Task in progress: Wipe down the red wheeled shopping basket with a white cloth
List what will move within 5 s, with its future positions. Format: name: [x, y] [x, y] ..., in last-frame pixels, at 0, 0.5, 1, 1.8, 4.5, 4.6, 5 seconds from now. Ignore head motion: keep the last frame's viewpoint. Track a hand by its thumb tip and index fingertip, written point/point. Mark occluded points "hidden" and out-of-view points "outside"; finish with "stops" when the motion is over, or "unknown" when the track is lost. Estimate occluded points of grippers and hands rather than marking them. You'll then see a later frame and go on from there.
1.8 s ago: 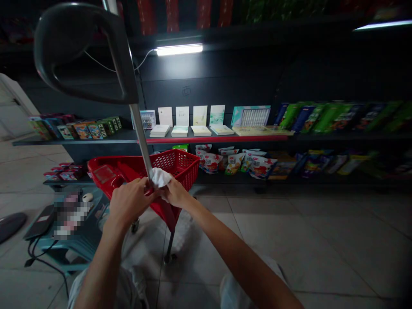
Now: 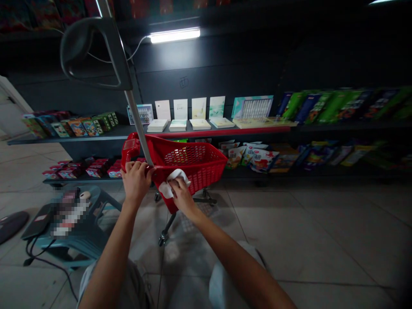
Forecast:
white cloth: [173, 183] [160, 191] [165, 192] [172, 194] hidden hidden hidden
left hand: [153, 169]/[149, 168] [155, 168]/[151, 167] [154, 167]/[150, 167] [151, 169]/[148, 168] [140, 169]/[139, 167] stops
right hand: [175, 192]/[167, 181] [163, 201]/[155, 193] unknown

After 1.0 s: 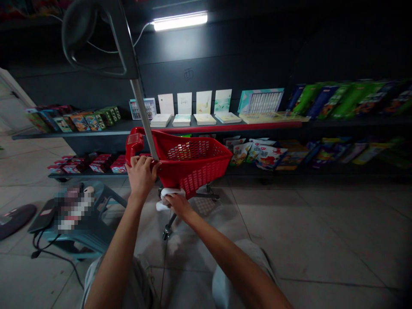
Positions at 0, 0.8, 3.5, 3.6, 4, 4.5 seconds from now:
white cloth: [169, 189] [176, 191] hidden hidden hidden [236, 171]
left hand: [159, 164]/[155, 163] [156, 165]/[152, 164] [144, 166]/[143, 163] [144, 165]/[143, 164] [142, 166]/[141, 164] [139, 166]/[136, 165]

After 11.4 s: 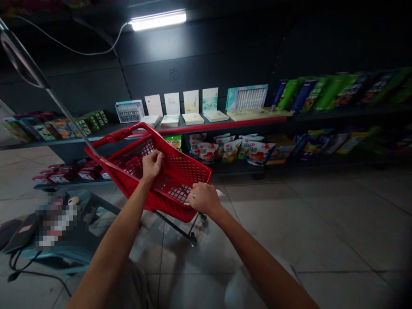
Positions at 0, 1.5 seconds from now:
red wheeled shopping basket: [158, 176] [167, 184]
white cloth: [205, 196] [195, 183]
left hand: [162, 153]/[163, 158] [144, 179]/[138, 168]
right hand: [192, 194]/[194, 194] [201, 188]/[195, 178]

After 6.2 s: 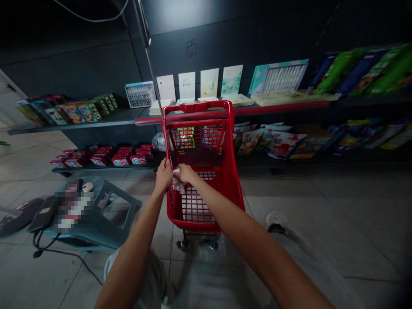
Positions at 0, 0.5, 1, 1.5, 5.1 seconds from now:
white cloth: [178, 182] [179, 178] [189, 131] [198, 147] [194, 222]
right hand: [174, 176]/[175, 173] [175, 170]/[175, 169] [184, 142]/[178, 136] [197, 154]/[192, 152] [201, 221]/[199, 226]

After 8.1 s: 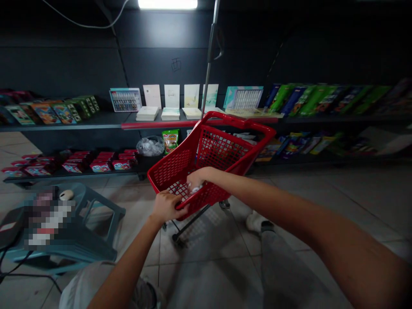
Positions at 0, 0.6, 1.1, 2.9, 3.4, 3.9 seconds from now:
red wheeled shopping basket: [206, 169] [201, 164] [201, 163] [195, 161] [190, 162] [186, 160]
white cloth: [195, 187] [235, 168] [177, 197] hidden [241, 167] [207, 196]
left hand: [184, 204]/[178, 206] [178, 193]/[176, 194] [169, 186]/[169, 194] [165, 184]/[162, 178] [162, 179]/[152, 166] [173, 179]/[169, 166]
right hand: [185, 170]/[190, 168] [236, 168]/[241, 164] [174, 208]/[170, 200] unknown

